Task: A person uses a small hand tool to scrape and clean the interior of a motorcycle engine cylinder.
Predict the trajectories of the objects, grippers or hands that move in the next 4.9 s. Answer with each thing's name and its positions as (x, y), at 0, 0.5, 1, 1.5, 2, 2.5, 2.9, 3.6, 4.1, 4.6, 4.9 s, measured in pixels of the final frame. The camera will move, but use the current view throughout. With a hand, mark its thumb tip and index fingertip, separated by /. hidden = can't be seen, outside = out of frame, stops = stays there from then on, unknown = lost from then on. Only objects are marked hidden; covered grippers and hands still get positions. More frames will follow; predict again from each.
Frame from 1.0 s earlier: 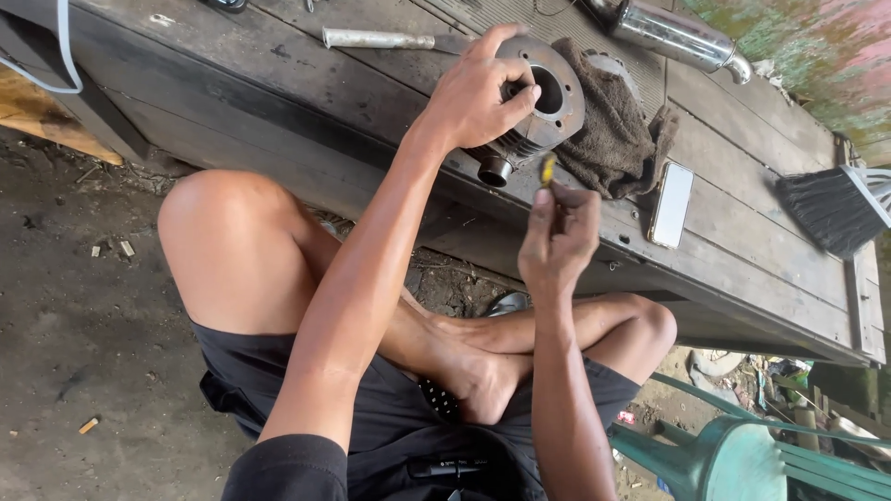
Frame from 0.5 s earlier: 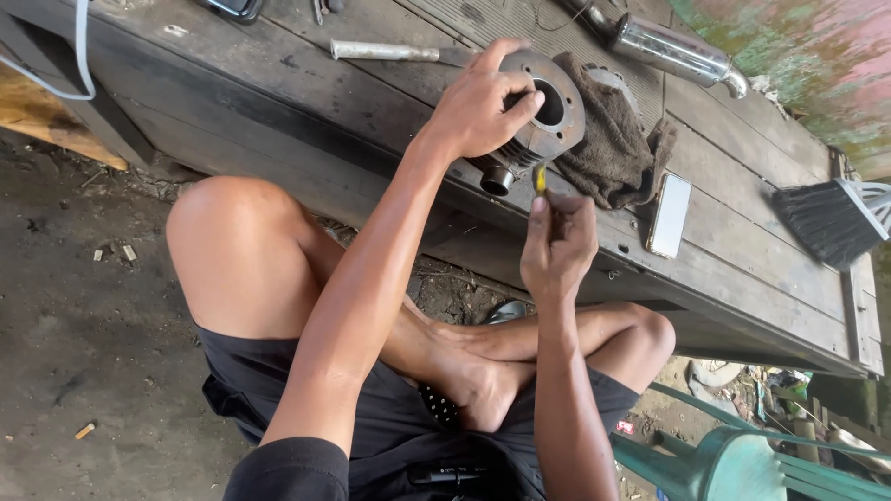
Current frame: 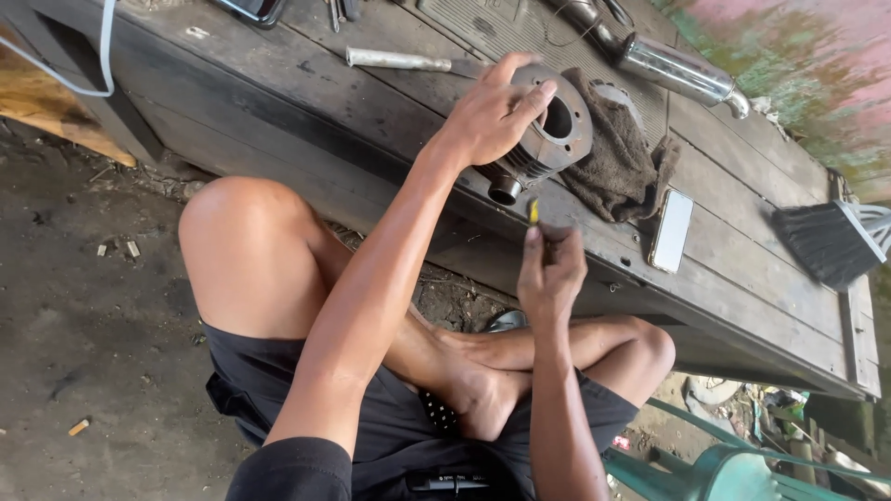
small yellow-handled brush: (540, 239) (528, 261) (538, 237) (564, 230) (579, 215) (574, 209) (575, 212) (584, 220) (593, 213) (593, 212) (579, 213)
left hand: (551, 90)/(540, 129) (550, 89)/(547, 124) (561, 89)/(520, 136) (574, 102)/(538, 128) (552, 96)/(526, 136) (541, 93)/(529, 137) (541, 92)/(527, 140) (551, 111)/(537, 127) (541, 101)/(549, 99) (543, 97)/(540, 132) (543, 96)/(544, 130)
right hand: (534, 232)/(539, 233) (525, 251)/(525, 257) (530, 229)/(534, 234) (546, 215)/(553, 222) (553, 208)/(559, 206) (547, 199)/(553, 200) (548, 199)/(554, 198) (569, 211)/(573, 211) (565, 198)/(571, 200) (569, 201)/(575, 200) (557, 201)/(561, 201)

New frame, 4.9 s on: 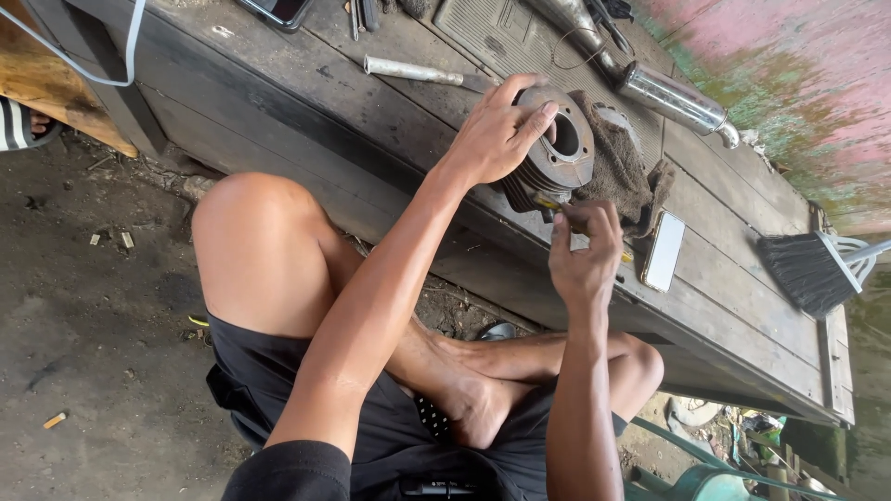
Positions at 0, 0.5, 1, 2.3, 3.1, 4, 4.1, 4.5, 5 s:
small yellow-handled brush: (581, 227) (578, 228) (574, 223) (578, 232) (581, 236) (602, 237) (624, 236) (606, 229) (611, 225)
right hand: (560, 214)/(563, 215) (555, 215)/(560, 214) (551, 213)/(555, 214) (548, 225)/(552, 222) (553, 228)/(556, 217) (579, 221)/(581, 212) (603, 217)/(606, 215) (581, 219)/(584, 224) (583, 213)/(586, 217)

